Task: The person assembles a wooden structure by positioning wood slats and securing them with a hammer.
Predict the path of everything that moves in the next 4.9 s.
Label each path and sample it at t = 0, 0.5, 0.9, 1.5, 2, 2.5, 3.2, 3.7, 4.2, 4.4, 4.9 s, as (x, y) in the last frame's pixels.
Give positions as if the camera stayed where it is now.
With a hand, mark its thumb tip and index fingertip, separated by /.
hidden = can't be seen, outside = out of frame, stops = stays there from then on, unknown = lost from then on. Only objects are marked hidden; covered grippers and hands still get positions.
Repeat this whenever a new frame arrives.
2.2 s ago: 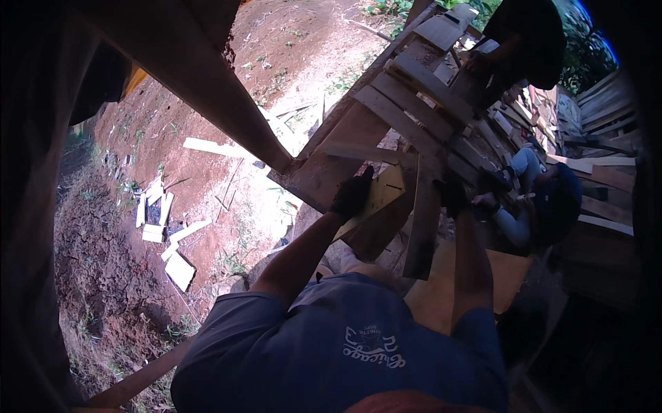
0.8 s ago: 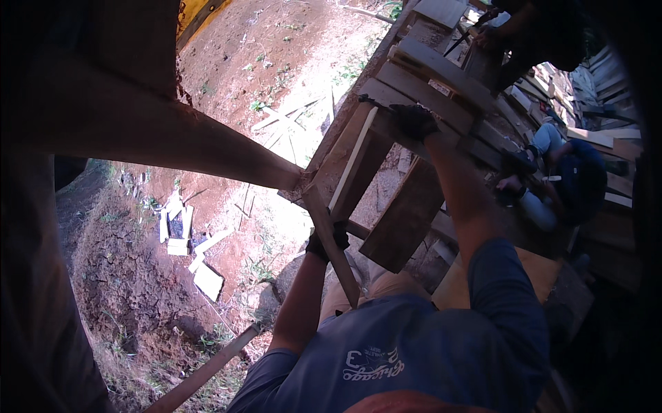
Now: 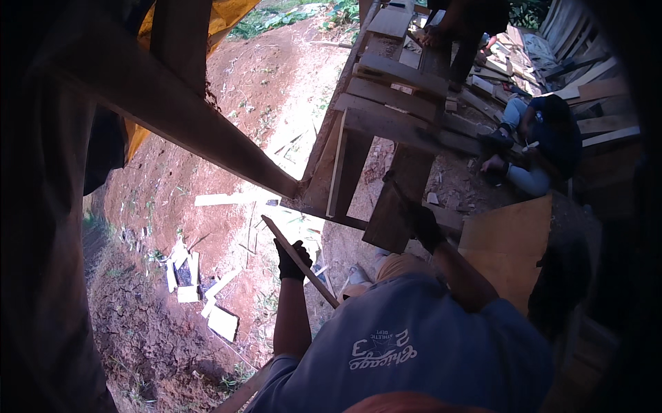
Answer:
claw hammer: (398, 190) (398, 244) (394, 256) (412, 235) (419, 193) (391, 197) stops
wooden slat with nails: (300, 262) (293, 274) (297, 255) (379, 238) (389, 213) (381, 210) (378, 211) stops
left hand: (276, 239)/(302, 241) (293, 255)/(281, 246) (300, 246)/(289, 220) (377, 228)/(355, 219) (382, 217)/(373, 212) (381, 221)/(368, 214) (333, 231)/(325, 225) (336, 218)/(329, 205) (336, 219)/(327, 208) (339, 220)/(326, 210) (374, 248)/(366, 234)
right hand: (404, 208)/(404, 203) (397, 260)/(398, 260) (379, 276)/(387, 271) (407, 263)/(418, 251) (422, 213)/(428, 200) (400, 222)/(400, 199) (391, 226)/(393, 196) stops

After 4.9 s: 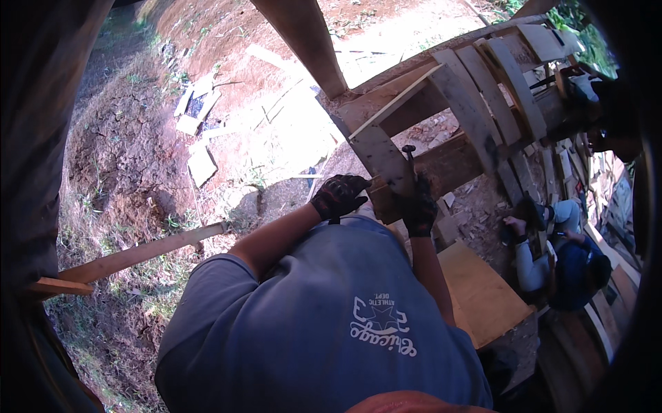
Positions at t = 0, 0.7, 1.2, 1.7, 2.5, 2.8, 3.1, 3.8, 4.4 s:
claw hammer: (412, 165) (414, 167) (425, 186) (415, 187) (388, 149) (392, 146) (388, 147) (394, 149) (406, 156)
wooden slat with nails: (391, 169) (396, 174) (405, 184) (404, 185) (398, 175) stops
left hand: (366, 199)/(368, 181) (392, 177)/(399, 156) (389, 179)/(398, 156) (381, 183)/(395, 167) (384, 178)/(392, 162) (383, 179)/(393, 166) (384, 180)/(391, 163) (382, 184)/(394, 169) (378, 184)/(391, 169)
right hand: (395, 193)/(417, 173) (402, 194)/(422, 175) (413, 210)/(420, 199) (407, 213)/(409, 201) (386, 187)/(389, 176) (387, 185)/(392, 171) (385, 186)/(392, 172) (390, 181)/(392, 177) (386, 183)/(394, 172)

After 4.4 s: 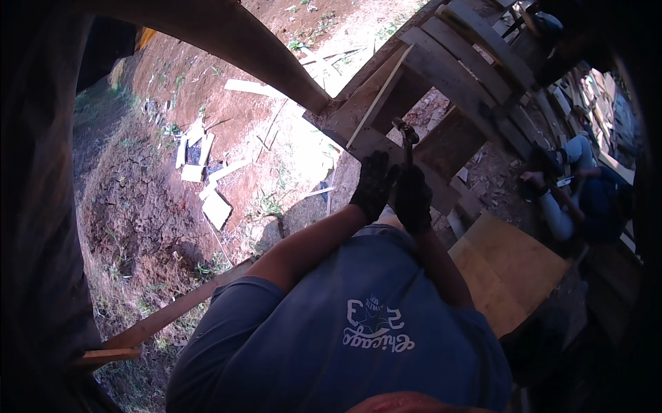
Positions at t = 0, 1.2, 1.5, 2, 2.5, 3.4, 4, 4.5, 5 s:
claw hammer: (408, 148) (379, 142) (385, 142) (388, 148) (391, 146) (399, 139) (383, 145) (401, 139) (400, 151)
left hand: (388, 183)/(396, 165) (387, 185)/(393, 163) (387, 184)/(396, 166) (389, 182)/(397, 165) (392, 180)/(398, 166) (369, 188)/(374, 163) stops

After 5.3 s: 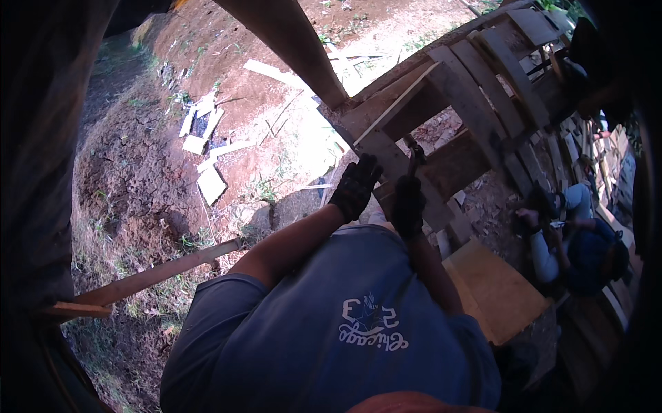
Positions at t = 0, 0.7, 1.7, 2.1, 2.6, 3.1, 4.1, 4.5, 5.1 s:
claw hammer: (413, 163) (418, 155) (420, 149) (397, 148) (403, 149) (396, 147) stops

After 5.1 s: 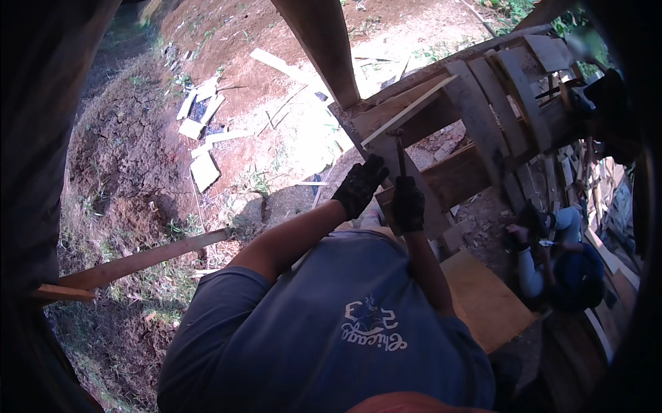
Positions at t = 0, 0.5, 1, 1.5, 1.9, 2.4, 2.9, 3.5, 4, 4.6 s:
claw hammer: (400, 154) (440, 147) (446, 172) (428, 177) (428, 177) (442, 170) (409, 160) (403, 166) (416, 192) (411, 155)
left hand: (371, 187)/(386, 172) (373, 188)/(386, 170) (362, 162)/(354, 139) (366, 155)/(368, 147) (365, 154)/(367, 150) (367, 169)/(360, 145) (366, 139)/(367, 127) (374, 145)/(376, 133) (374, 139)/(375, 135) (376, 138)/(377, 135)
right hand: (402, 190)/(402, 185) (418, 180)/(419, 178) (419, 201)/(439, 202) (405, 208)/(428, 206) (403, 207)/(425, 207) (424, 202)/(428, 197) (389, 200)/(397, 191) (391, 196)/(400, 191) (398, 193)/(404, 189) (393, 194)/(399, 185)

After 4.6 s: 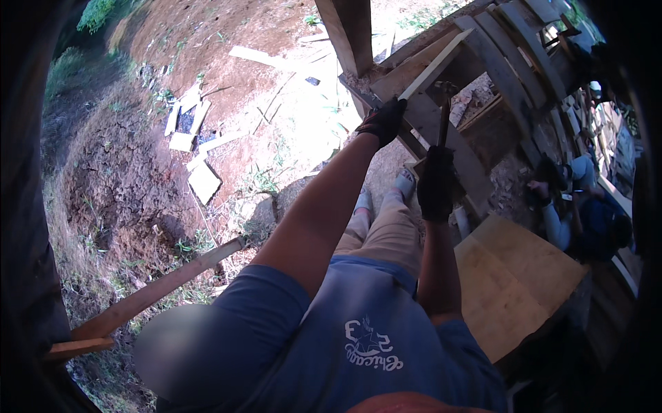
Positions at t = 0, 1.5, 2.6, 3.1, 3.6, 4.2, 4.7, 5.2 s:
claw hammer: (445, 114) (475, 122) (425, 113) (482, 110) (432, 114) (433, 110) (432, 106) (504, 152)
left hand: (402, 101)/(399, 99) (405, 104)/(402, 102) (400, 107)/(397, 107) (399, 105)/(397, 102) (401, 108)/(400, 105) (400, 106)/(398, 104) (400, 102)/(397, 101) (384, 123)/(383, 117)
right hand: (433, 160)/(438, 149) (440, 162)/(439, 158) (427, 159)/(427, 152) (444, 152)/(448, 150) (431, 155)/(433, 150) (428, 156)/(430, 150) (433, 143)/(435, 142) (471, 195)/(474, 188)

